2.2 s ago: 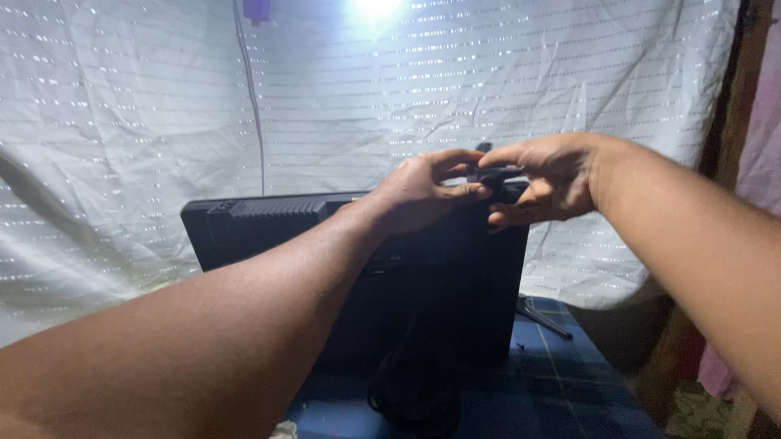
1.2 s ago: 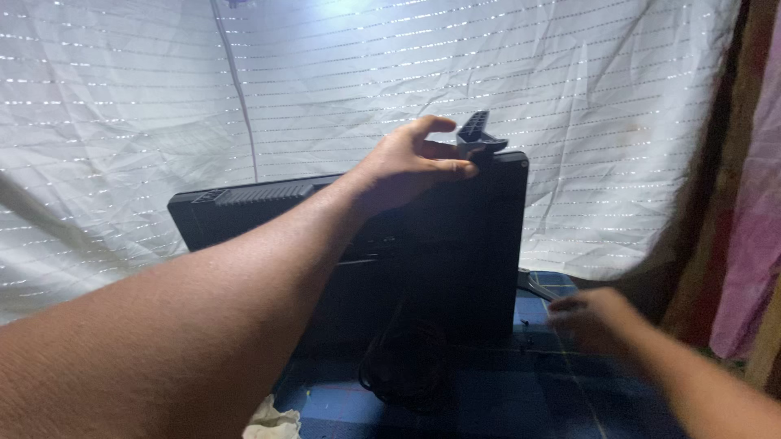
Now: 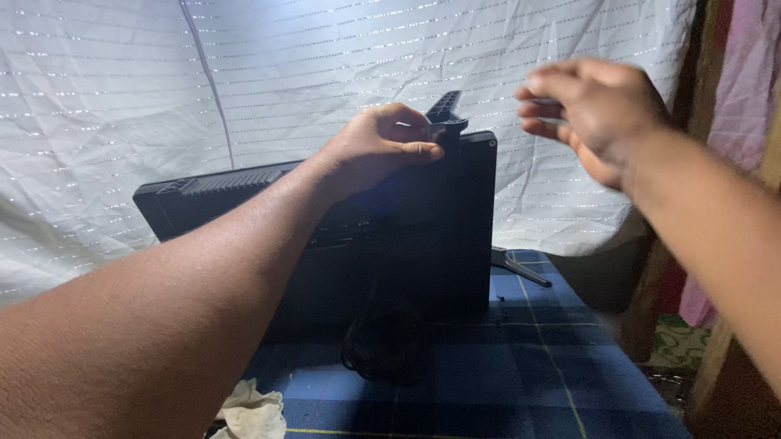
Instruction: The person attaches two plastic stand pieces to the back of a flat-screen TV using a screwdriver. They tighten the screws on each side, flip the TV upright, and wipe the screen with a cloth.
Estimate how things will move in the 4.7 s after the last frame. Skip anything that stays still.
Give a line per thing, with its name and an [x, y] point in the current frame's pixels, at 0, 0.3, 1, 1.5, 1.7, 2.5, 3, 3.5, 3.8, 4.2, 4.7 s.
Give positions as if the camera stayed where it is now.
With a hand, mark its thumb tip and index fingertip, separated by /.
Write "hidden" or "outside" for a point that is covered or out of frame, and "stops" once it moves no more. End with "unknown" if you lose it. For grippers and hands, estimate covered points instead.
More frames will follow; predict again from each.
black plastic stand leg: [447, 122] [446, 124] [445, 132] [445, 134] [446, 134] [450, 130] [451, 136] [445, 133] [445, 129] [436, 123] [428, 122]
small black screw: [483, 182] [461, 85] [434, 125] hidden hidden hidden hidden hidden hidden hidden hidden
left hand: [437, 150]/[423, 124] [437, 154]/[423, 128] [440, 158]/[423, 130] [442, 162]/[428, 134] [441, 165]/[427, 136] [440, 155]/[435, 122] [442, 162]/[425, 123] [440, 166]/[423, 117] [437, 166]/[427, 122] [423, 159]/[413, 114] [417, 155]/[407, 114]
right hand: [533, 80]/[531, 83] [467, 85]/[460, 86] [440, 121]/[439, 114] [437, 126]/[445, 111] [448, 126]/[456, 119] [445, 128]/[448, 121] [445, 128]/[457, 118] [532, 153]/[535, 156] [522, 303]/[522, 295] [504, 330]/[511, 310] [502, 322]/[505, 323]

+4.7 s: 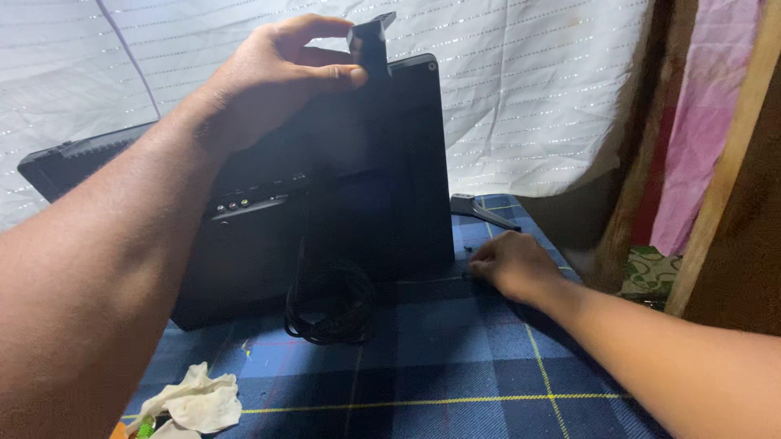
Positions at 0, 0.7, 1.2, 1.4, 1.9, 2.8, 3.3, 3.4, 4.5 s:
black plastic stand leg: [370, 41] [383, 41] [398, 42] [402, 47] [394, 41] [401, 36] [402, 28] [405, 26] [400, 42]
small black screw: [471, 267] [426, 152] [369, 7] [363, 18] hidden hidden hidden hidden hidden
left hand: [359, 82]/[347, 34] [372, 82]/[360, 31] [389, 78]/[375, 25] [392, 77]/[377, 24] [387, 75]/[371, 18] [388, 70]/[370, 11] [397, 60]/outside [394, 64]/[377, 3] [393, 76]/[380, 26]
right hand: [471, 264]/[474, 265] [465, 14]/[461, 16] [400, 25]/[387, 1] [400, 44]/[382, 34] [397, 21]/[390, 13] [406, 40]/[403, 26] [401, 48]/[396, 35] [402, 49]/[397, 36] outside

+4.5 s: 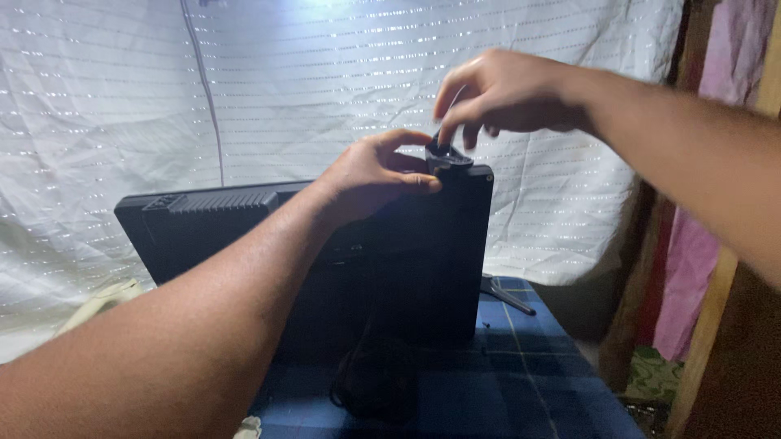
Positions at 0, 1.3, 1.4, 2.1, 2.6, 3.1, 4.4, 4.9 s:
red-handled screwdriver: hidden hidden hidden hidden hidden outside outside [250, 210]
left hand: [438, 185]/[429, 143] [433, 180]/[425, 142] [434, 181]/[424, 141] [434, 177]/[424, 139] [415, 195]/[397, 146] [252, 220]/[236, 205] outside [235, 164]/[253, 183]
right hand: [449, 130]/[443, 126] [474, 133]/[453, 125] [459, 135]/[441, 134] [475, 128]/[429, 142] [452, 143]/[430, 139] [446, 135]/[436, 132] [454, 139]/[442, 129] [443, 136]/[434, 132]

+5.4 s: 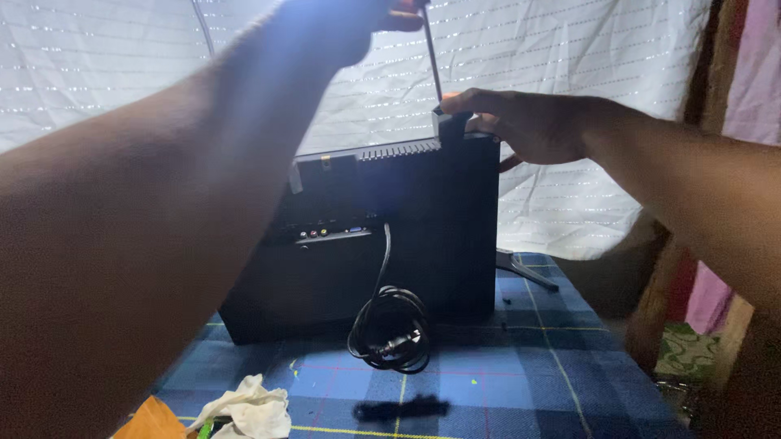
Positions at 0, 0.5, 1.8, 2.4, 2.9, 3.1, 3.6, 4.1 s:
black plastic stand leg: [450, 123] [450, 120] [449, 140] [448, 143] stops
red-handled screwdriver: [423, 10] [432, 23] [434, 14] [432, 20] [450, 27] [436, 28] [440, 30] [441, 33]
left hand: outside outside outside outside/[442, 10] outside/[446, 24] [460, 17]/[432, 30] [457, 21]/[443, 39] [446, 30]/[455, 51]
right hand: [456, 116]/[433, 109] [441, 103]/[438, 113] [440, 117]/[442, 131] [447, 120]/[436, 142] [440, 128]/[435, 140] [438, 131]/[448, 130] [442, 132]/[445, 131] [446, 122]/[439, 138]

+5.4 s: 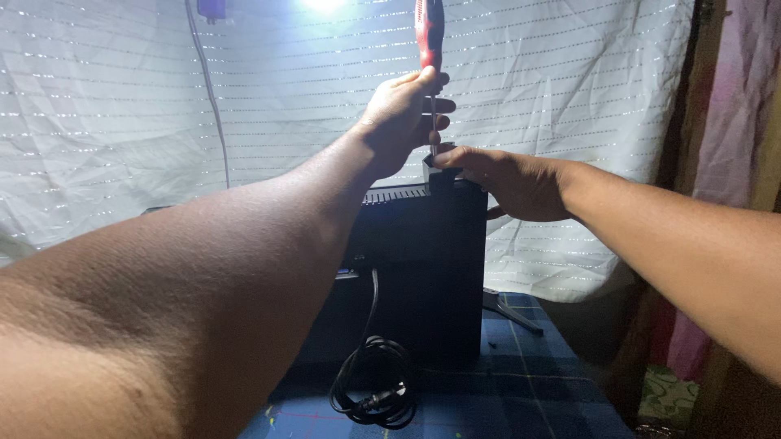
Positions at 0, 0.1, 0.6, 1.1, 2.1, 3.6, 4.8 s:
red-handled screwdriver: [431, 71] [430, 71] [428, 74] [434, 75] [443, 71] [444, 55] [230, 198]
left hand: [435, 63]/[446, 76] [441, 69]/[435, 79] [442, 71]/[424, 82] [449, 70]/[436, 80] [450, 68]/[436, 84] [456, 47]/[454, 52] [267, 203]/[229, 207]
right hand: [440, 157]/[428, 168] [442, 159]/[431, 164] [436, 160]/[426, 170] [437, 158]/[432, 165] [444, 157]/[430, 163] [455, 165]/[435, 147] [439, 165]/[473, 143]

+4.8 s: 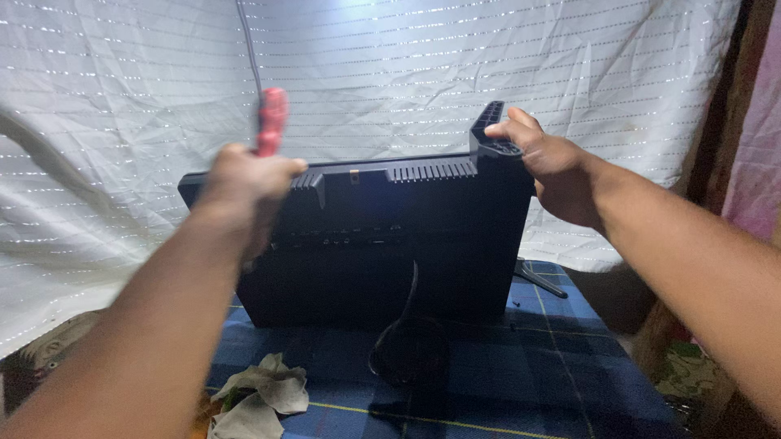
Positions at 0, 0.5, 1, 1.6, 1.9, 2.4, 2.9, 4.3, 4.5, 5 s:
black flat-screen TV: [370, 244] [367, 252] [367, 252] [366, 258] [367, 274] [377, 315] [377, 338] [418, 352] stops
black plastic stand leg: [491, 138] [492, 154] [487, 155] [491, 191] [510, 246] [507, 310] [513, 360] [506, 396] stops
red-handled screwdriver: [264, 165] [194, 225] [195, 219] [170, 231] [145, 275] [181, 352] [195, 383] [468, 274] [472, 282] [472, 283]
left hand: [300, 170]/[262, 174] [248, 186]/[151, 230] [252, 184]/[229, 216] [211, 184]/[205, 216] [198, 226]/[201, 256] [226, 311]/[215, 326] [221, 340]/[222, 384] [506, 285]/[471, 299] [504, 295]/[476, 304] [506, 294]/[478, 306]
right hand: [481, 131]/[517, 109] [498, 146]/[538, 122] [529, 123]/[515, 124] [550, 151]/[498, 203] [557, 205]/[539, 212] [556, 290]/[530, 256] [546, 279]/[522, 302] [529, 345]/[542, 328] [518, 347]/[521, 346] [510, 332]/[515, 328]

